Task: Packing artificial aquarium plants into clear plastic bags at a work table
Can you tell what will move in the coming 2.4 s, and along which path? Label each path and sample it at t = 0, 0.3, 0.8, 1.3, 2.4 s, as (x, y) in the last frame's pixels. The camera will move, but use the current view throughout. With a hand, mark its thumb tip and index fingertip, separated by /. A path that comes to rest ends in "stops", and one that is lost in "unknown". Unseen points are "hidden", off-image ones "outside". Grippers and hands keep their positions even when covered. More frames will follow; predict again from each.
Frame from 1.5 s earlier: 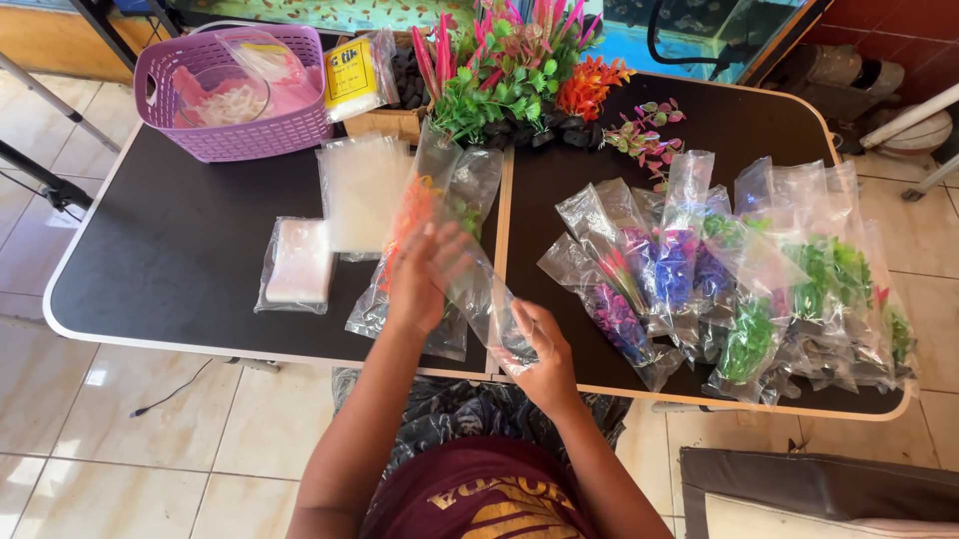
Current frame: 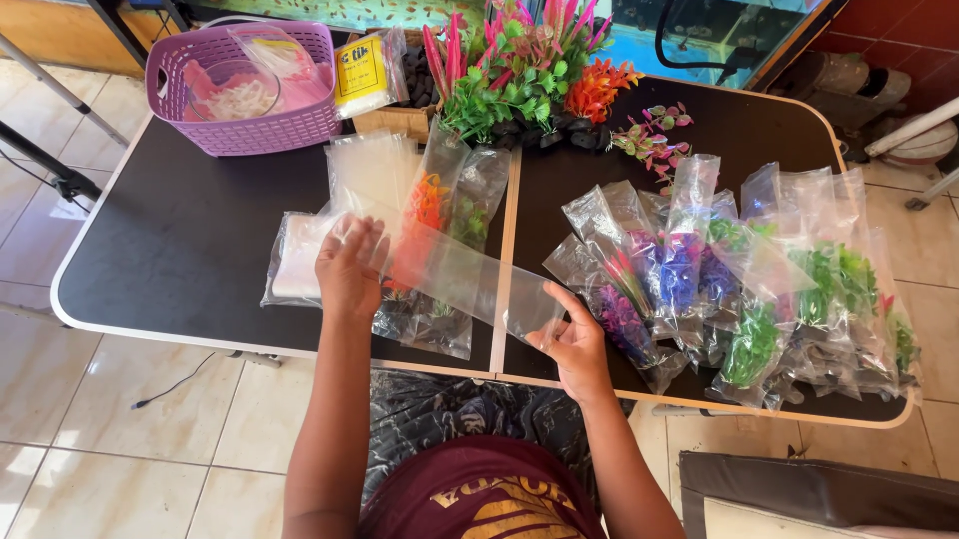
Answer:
long clear plastic bag: (454, 273) (453, 280) (444, 282) (441, 285) (474, 296)
left hand: (358, 226)/(350, 217) (346, 224)/(332, 215) (327, 220)/(312, 219) (331, 221)/(305, 215) (453, 299)/(395, 227)

